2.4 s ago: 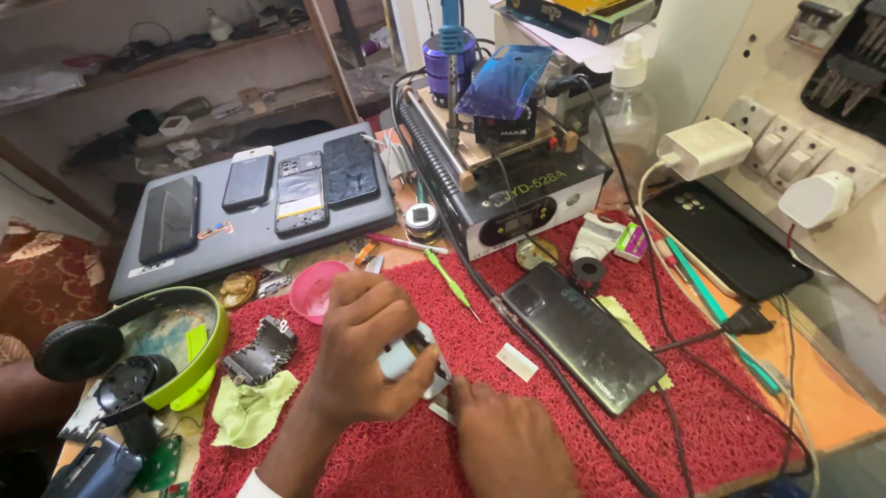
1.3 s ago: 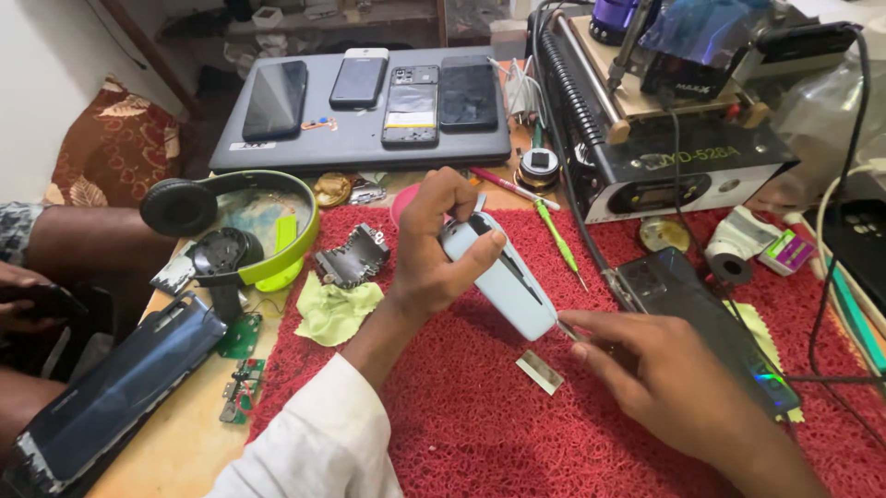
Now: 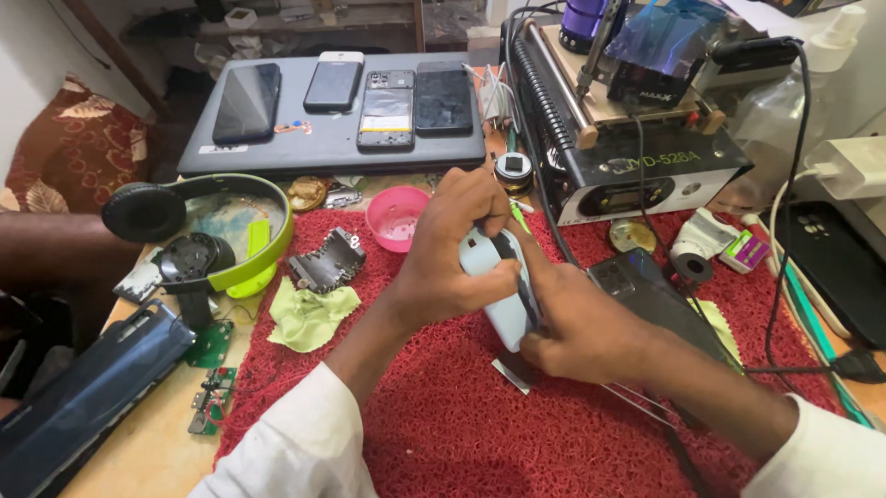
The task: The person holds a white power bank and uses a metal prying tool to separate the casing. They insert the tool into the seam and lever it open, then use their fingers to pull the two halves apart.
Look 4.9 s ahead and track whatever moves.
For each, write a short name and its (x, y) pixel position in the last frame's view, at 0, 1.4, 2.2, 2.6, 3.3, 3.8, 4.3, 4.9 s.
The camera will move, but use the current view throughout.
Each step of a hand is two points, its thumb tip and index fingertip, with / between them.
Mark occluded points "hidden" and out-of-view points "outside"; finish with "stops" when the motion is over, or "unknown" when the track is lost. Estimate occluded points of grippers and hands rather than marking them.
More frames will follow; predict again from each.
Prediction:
white power bank: (498, 288) (464, 281) (504, 285) (502, 280) (510, 275) (487, 272) (484, 269) (497, 274)
metal tweezers (prying tool): (630, 397) (630, 397) (630, 397) (630, 397) (630, 397) (630, 397) (565, 345) (544, 332)
left hand: (509, 263)/(483, 228) (432, 259)/(430, 195) (504, 266)/(513, 180) (516, 321)/(500, 201) (534, 303)/(510, 203) (523, 284)/(470, 207) (515, 277)/(458, 206) (531, 285)/(464, 201)
right hand: (525, 337)/(507, 209) (499, 333)/(472, 248) (533, 311)/(495, 201) (520, 307)/(505, 195) (531, 293)/(502, 200) (546, 290)/(555, 202) (567, 365)/(572, 352) (567, 368)/(542, 332)

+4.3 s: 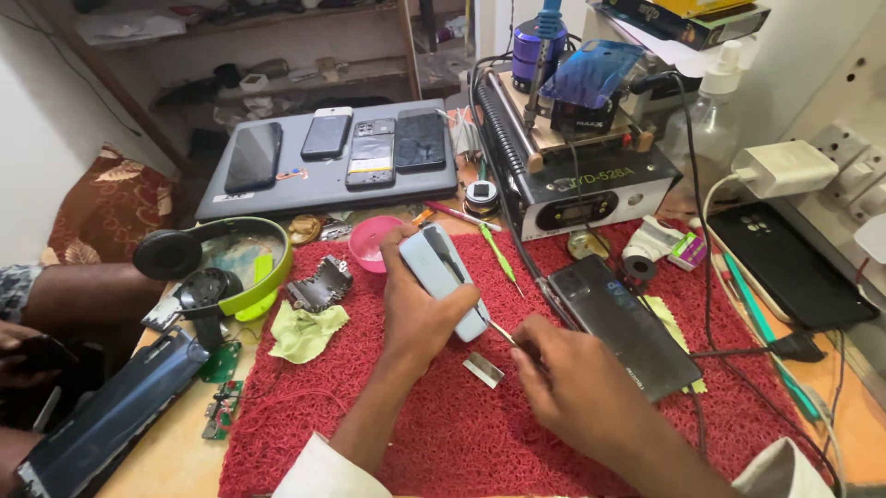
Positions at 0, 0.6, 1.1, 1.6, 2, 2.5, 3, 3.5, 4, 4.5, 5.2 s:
white power bank: (444, 281) (453, 283) (444, 276) (442, 275) (446, 269) (449, 267) (447, 269) (445, 268) (430, 268) (440, 276) (473, 295)
metal tweezers (prying tool): (508, 338) (493, 329) (491, 325) (540, 374) (491, 311) hidden hidden hidden (490, 306) (514, 307) (538, 301)
left hand: (471, 285)/(420, 230) (483, 290)/(421, 224) (469, 274)/(415, 224) (464, 275)/(414, 225) (467, 264)/(416, 222) (470, 260)/(416, 222) (470, 260)/(421, 221) (467, 261)/(422, 228) (446, 258)/(402, 234) (421, 272)/(435, 238) (441, 310)/(481, 235)
right hand: (516, 357)/(521, 346) (518, 360)/(498, 332) (492, 337)/(479, 336) (494, 320)/(500, 355) (491, 322)/(491, 331) (504, 328)/(509, 323) (513, 325)/(510, 316) (499, 334)/(495, 332) (481, 317)/(481, 327) (516, 318)/(511, 302) (536, 317)/(531, 321)

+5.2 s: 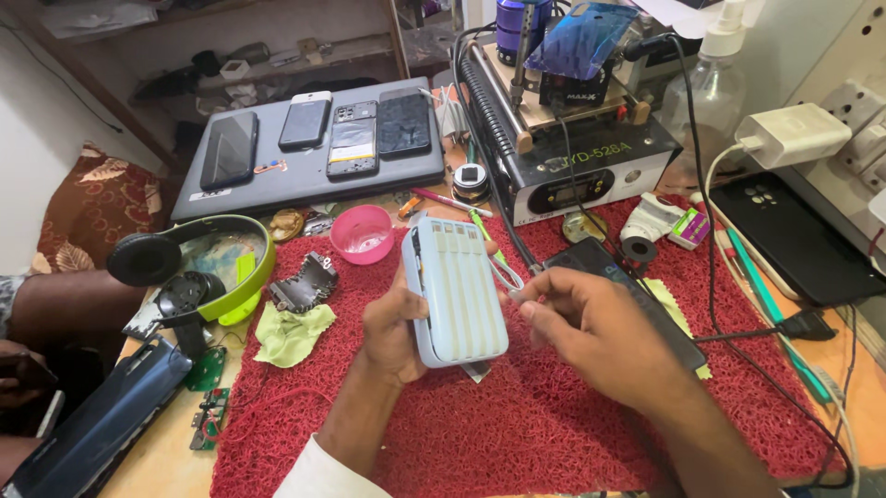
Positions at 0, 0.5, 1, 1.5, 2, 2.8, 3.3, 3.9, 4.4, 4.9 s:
white power bank: (455, 292) (455, 309) (454, 319) (437, 357) (432, 404) (433, 416) (390, 451) (395, 427) (414, 411) (427, 403)
metal tweezers (prying tool): (526, 295) (522, 320) (516, 352) stops
left hand: (420, 311)/(464, 226) (432, 337)/(462, 235) (438, 345)/(469, 249) (464, 415)/(436, 295) (476, 457)/(434, 346) (445, 465)/(435, 357) (389, 488)/(409, 403) (402, 424)/(420, 373) (426, 408)/(424, 358) (417, 427)/(430, 404)
right hand: (525, 311)/(520, 314) (504, 316)/(497, 240) (469, 350)/(468, 255) (458, 443)/(463, 301) (451, 471)/(456, 358) (438, 482)/(454, 381) (415, 477)/(420, 435) (401, 457)/(426, 409) (408, 460)/(446, 389) (420, 456)/(463, 369)

